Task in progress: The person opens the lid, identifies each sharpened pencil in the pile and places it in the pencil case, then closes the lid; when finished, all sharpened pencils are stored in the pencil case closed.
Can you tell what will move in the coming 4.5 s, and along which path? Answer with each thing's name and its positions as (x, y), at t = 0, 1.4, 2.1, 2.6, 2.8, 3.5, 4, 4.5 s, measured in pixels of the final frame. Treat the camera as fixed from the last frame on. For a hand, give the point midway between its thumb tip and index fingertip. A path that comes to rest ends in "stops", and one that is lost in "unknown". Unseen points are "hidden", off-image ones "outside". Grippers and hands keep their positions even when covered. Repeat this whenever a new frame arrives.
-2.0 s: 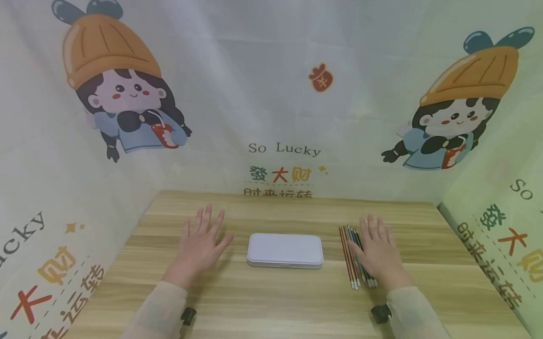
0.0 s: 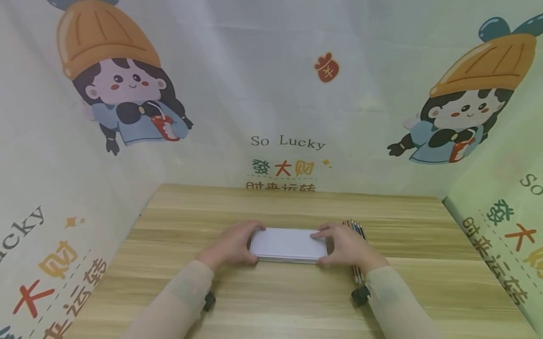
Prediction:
white pencil case: (288, 245) (289, 247) (288, 246) (288, 245) (289, 243) (289, 237) stops
right hand: (305, 243) (307, 241) (307, 240) (309, 226) (311, 221) (316, 210) (316, 210) (313, 206)

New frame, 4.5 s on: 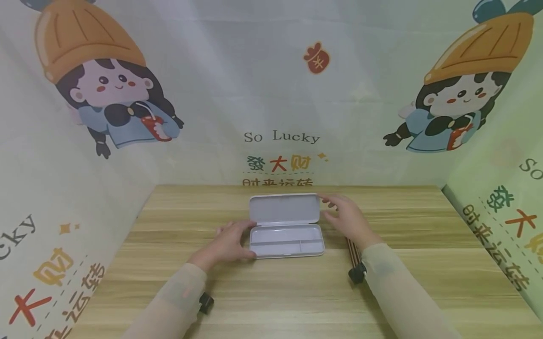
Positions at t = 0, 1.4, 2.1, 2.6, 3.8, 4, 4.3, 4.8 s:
black pencil: hidden (368, 244) (368, 244) (368, 244) (374, 238) (370, 237) (361, 235) (343, 233)
right hand: (310, 201) (340, 207) (352, 227) (354, 230) (355, 227) (350, 227) (343, 225) (329, 226)

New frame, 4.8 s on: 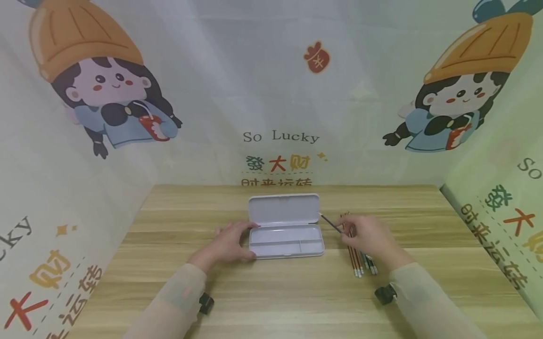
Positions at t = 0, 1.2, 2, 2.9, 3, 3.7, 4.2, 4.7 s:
black pencil: (343, 233) (302, 231) (284, 234) (283, 238) stops
right hand: (329, 226) (292, 227) (275, 230) (275, 229) (276, 228) (302, 223) (326, 223) (342, 226)

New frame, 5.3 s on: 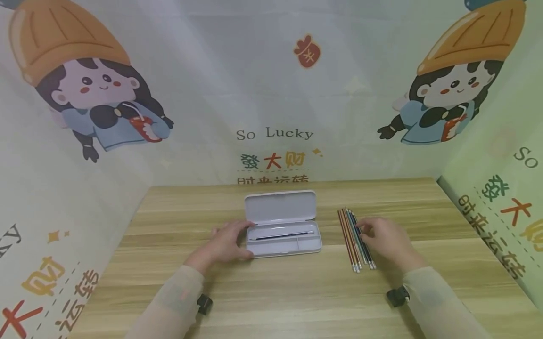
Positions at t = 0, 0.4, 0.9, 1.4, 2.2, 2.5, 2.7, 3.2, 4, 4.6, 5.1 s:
black striped pencil: (362, 238) (367, 237) (367, 238) (366, 233) (337, 222) (319, 226) (312, 230) (296, 230) (282, 232) stops
right hand: (346, 226) (349, 226) (350, 227) (349, 223) (322, 215) (308, 223) (301, 227) (287, 226) (275, 227) (274, 228) (285, 224)

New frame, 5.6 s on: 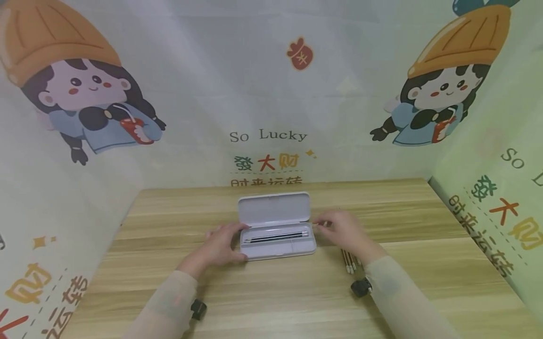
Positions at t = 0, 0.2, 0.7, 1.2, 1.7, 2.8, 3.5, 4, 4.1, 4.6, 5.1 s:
blue striped pencil: (353, 239) (353, 239) (353, 239) (353, 239) (358, 239) (345, 226) (320, 233) (302, 233) (299, 233) (286, 233) (278, 234)
right hand: (305, 221) (311, 223) (328, 226) (339, 228) (341, 230) (335, 223) (314, 228) (299, 230) (296, 230) (282, 229) (274, 228)

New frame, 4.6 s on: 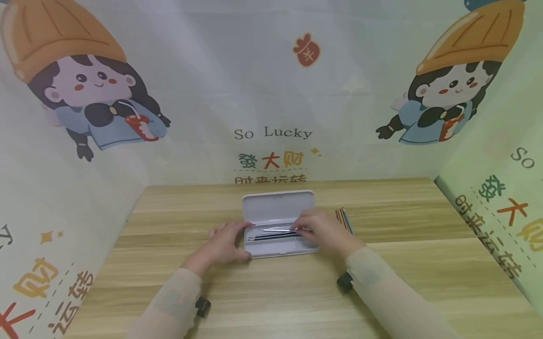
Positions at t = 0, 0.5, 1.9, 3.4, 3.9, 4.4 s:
right hand: (286, 227) (278, 226) (289, 223) (337, 226) (340, 228) (341, 228)

